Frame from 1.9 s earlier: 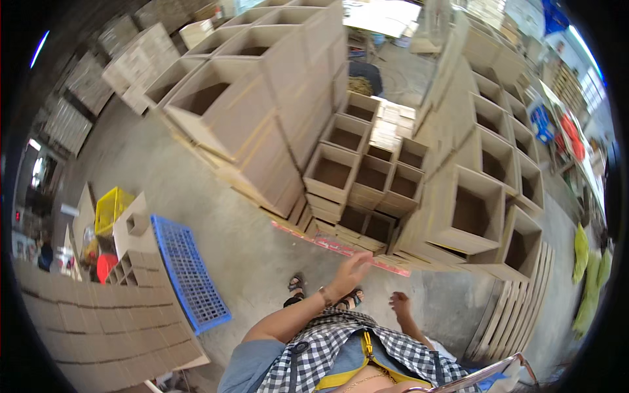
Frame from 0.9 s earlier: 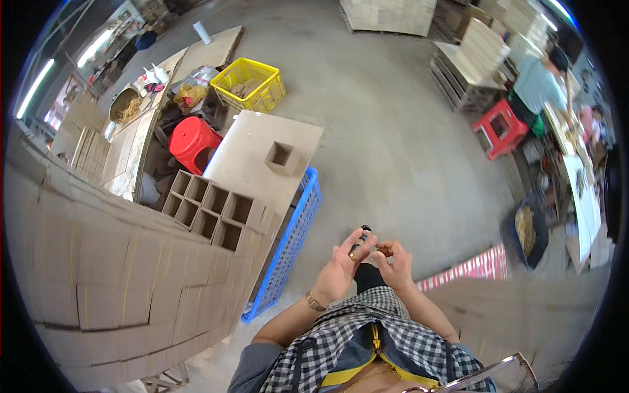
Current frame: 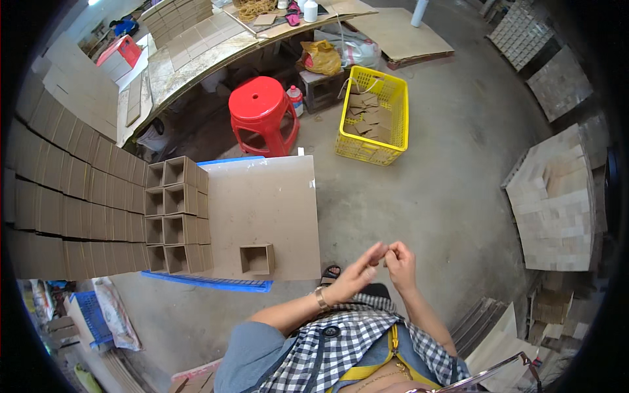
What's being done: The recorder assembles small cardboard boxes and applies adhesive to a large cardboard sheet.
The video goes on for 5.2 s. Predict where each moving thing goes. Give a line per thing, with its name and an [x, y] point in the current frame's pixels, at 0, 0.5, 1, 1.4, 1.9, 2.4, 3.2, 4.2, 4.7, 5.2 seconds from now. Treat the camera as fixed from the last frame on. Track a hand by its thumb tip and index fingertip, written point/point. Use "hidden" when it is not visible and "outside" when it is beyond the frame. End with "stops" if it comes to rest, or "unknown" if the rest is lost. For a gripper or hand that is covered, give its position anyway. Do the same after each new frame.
scored cardboard strip that folds into a box: [201, 53] [201, 53] [201, 53] [201, 53] [201, 53] [201, 53] [208, 47] [204, 65] [206, 69] [206, 72]
small square cardboard piece: [264, 20] [264, 20] [264, 20] [264, 20] [264, 20] [264, 20] [264, 20] [264, 20] [205, 41] [189, 63]
left hand: [376, 271]/[379, 243] [350, 164]/[367, 147] [306, 87]/[311, 85] [249, 83]/[256, 73] [251, 55]/[250, 58] [196, 76]/[189, 71] [186, 71]/[184, 67] [190, 96]/[188, 91] stops
right hand: [387, 249]/[386, 254] [389, 152]/[386, 155] [328, 86]/[326, 83] [283, 70]/[279, 66] [295, 72]/[295, 71] [256, 95]/[256, 92] [249, 81]/[256, 83] [268, 20]/[270, 17] [216, 38]/[213, 38] [201, 61]/[196, 62]

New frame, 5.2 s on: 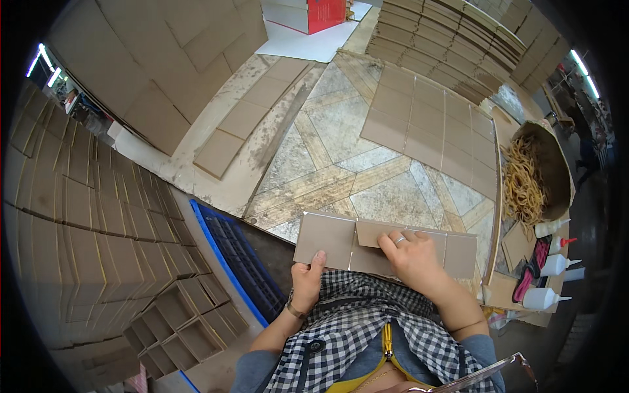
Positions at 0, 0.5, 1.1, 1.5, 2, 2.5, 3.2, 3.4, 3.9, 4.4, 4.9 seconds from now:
scored cardboard strip that folds into a box: [378, 252] [378, 252] [379, 255] [382, 254] [405, 256] [427, 259] [461, 226] [451, 216] [459, 221] [455, 239] [455, 239]
small square cardboard piece: [374, 233] [374, 226] [375, 228] [377, 226] [410, 227] [424, 225] [455, 203] hidden hidden hidden hidden
yellow rubber band: hidden hidden hidden hidden hidden hidden hidden hidden [496, 219] [426, 195] [447, 206]
left hand: [322, 254]/[328, 253] [322, 256]/[326, 258] [322, 258]/[327, 256] [359, 268]/[353, 241] [375, 271]/[384, 212] [377, 258]/[406, 209] [422, 250]/[437, 192] [418, 271]/[422, 195] [419, 238]/[422, 217] [428, 206]/[428, 195] [411, 188]/[408, 194]
right hand: [393, 250]/[385, 242] [403, 241]/[398, 233] [402, 246]/[398, 237] [405, 243]/[403, 232] [415, 237]/[432, 207] [455, 298]/[455, 292] [462, 255]/[478, 223] [439, 258]/[448, 222] [498, 219]/[500, 221] [445, 196]/[447, 189] [481, 210]/[482, 205]

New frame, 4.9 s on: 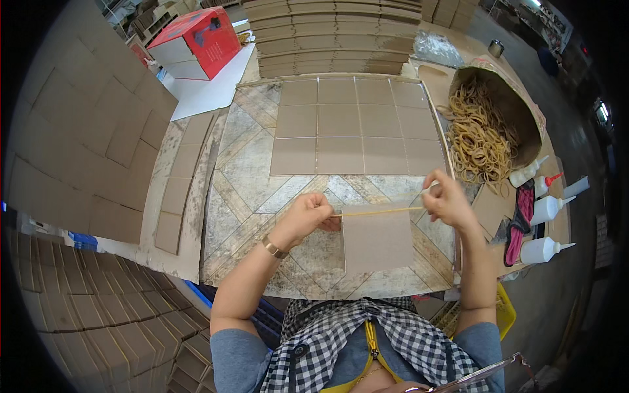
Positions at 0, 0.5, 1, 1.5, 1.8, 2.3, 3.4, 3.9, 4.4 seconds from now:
scored cardboard strip that folds into a box: [377, 238] [382, 239] [376, 253] [368, 235] [375, 241] [388, 243] [380, 247] [352, 236] [202, 384]
small square cardboard piece: hidden [381, 231] [377, 254] [368, 237] [375, 246] [386, 247] [377, 256] hidden hidden
yellow rubber band: [378, 211] [383, 240] [378, 223] hidden hidden hidden hidden hidden hidden
yellow rubber band: hidden hidden hidden hidden hidden [449, 161] [379, 213] hidden hidden
left hand: [332, 208]/[330, 215] [348, 242]/[339, 193] [338, 251]/[345, 222] [332, 248]/[329, 229] [351, 282]/[352, 267] [374, 233]/[377, 195] [341, 219]/[352, 204] [393, 297]/[375, 250] [227, 387]/[218, 386]
right hand: [423, 199]/[423, 193] [418, 227]/[413, 192] [411, 235]/[406, 221] [408, 207]/[399, 223] [463, 163]/[466, 163] [451, 172]/[453, 170] [415, 214]/[404, 208] [382, 265]/[396, 219] [302, 283]/[296, 274]

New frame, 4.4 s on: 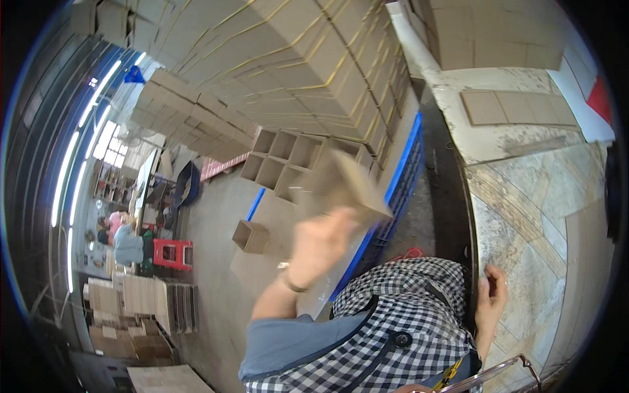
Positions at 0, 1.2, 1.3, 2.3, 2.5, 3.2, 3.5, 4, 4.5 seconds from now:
scored cardboard strip that folds into a box: [342, 192] [259, 201] stops
scored cardboard strip that folds into a box: [567, 280] [567, 280] [567, 280] [567, 280] [567, 280] [567, 280] [566, 289] [567, 288] [508, 277]
small open cardboard box: [251, 237] [251, 237] [251, 237] [281, 214] [282, 214] hidden hidden hidden hidden
left hand: [352, 225]/[349, 214] [280, 207]/[273, 199] [277, 208]/[261, 198] [300, 224]/[297, 216] [299, 220]/[295, 213] [545, 224]/[561, 220] [562, 228]/[571, 223] [582, 221]/[578, 229] [489, 209]/[494, 204]
right hand: [484, 279]/[490, 269] [499, 285]/[504, 280] [498, 286]/[501, 283] [490, 288]/[493, 284] [482, 289]/[485, 283] unknown

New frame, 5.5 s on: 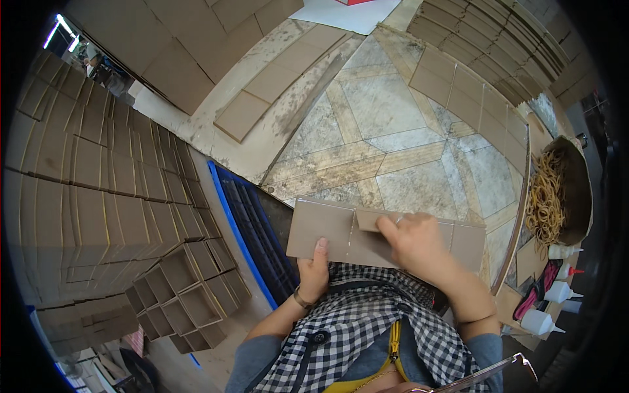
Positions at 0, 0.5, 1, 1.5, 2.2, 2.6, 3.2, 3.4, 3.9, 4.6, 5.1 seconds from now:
scored cardboard strip that folds into a box: [378, 243] [393, 249] [427, 255] [460, 251] [462, 244] [464, 243] [454, 233] [456, 234] [460, 240] [458, 258] [458, 258]
small square cardboard piece: [371, 220] [371, 210] [405, 221] [455, 217] [467, 217] [467, 216] hidden hidden hidden hidden hidden
yellow rubber band: hidden hidden hidden hidden hidden hidden hidden hidden [524, 217] [446, 200] [474, 213]
left hand: [325, 243]/[326, 230] [378, 277]/[352, 207] [361, 268]/[386, 206] [420, 252]/[444, 196] [425, 267]/[439, 194] [429, 262]/[443, 201] [405, 273]/[414, 205] [406, 273]/[418, 226] [418, 277]/[427, 236] [450, 216]/[452, 188] [439, 180]/[436, 185]
right hand: [390, 238]/[387, 229] [394, 220]/[391, 212] [431, 311]/[428, 321] [472, 289]/[479, 279] [469, 274]/[507, 248] [469, 278]/[503, 251] [439, 269]/[451, 238] [456, 270]/[475, 245] [521, 221]/[523, 220] [444, 207]/[447, 203] [512, 227]/[516, 223]

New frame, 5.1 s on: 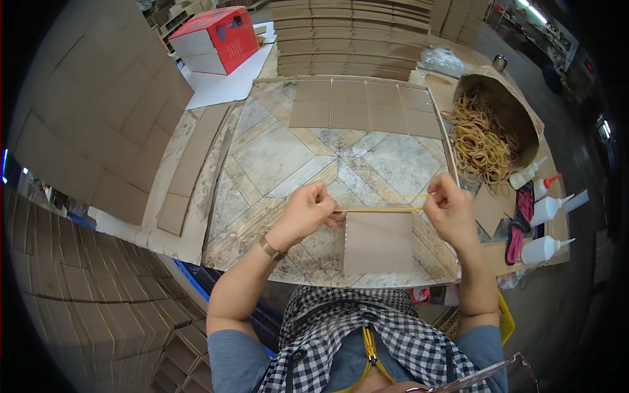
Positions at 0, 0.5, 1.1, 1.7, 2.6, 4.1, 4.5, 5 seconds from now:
scored cardboard strip that folds into a box: [378, 242] [391, 237] [369, 231] [367, 241] [374, 214] [376, 226] [231, 364] outside
small square cardboard piece: hidden hidden [370, 232] [371, 228] [375, 220] hidden hidden hidden
yellow rubber band: [379, 209] [395, 205] [365, 199] [372, 204] hidden hidden hidden hidden
yellow rubber band: hidden hidden hidden hidden [427, 204] hidden [251, 367] hidden
left hand: [333, 198]/[331, 204] [351, 212]/[353, 210] [329, 207]/[337, 192] [331, 233]/[327, 217] [381, 252]/[379, 212] [359, 245]/[348, 216] [256, 378]/[249, 373] [257, 392]/[255, 392]
right hand: [431, 198]/[433, 193] [409, 212]/[401, 203] [410, 196]/[398, 193] [402, 213]/[401, 232] [427, 206]/[428, 204] [391, 234]/[392, 198] [300, 297]/[290, 276] [316, 287]/[305, 281]

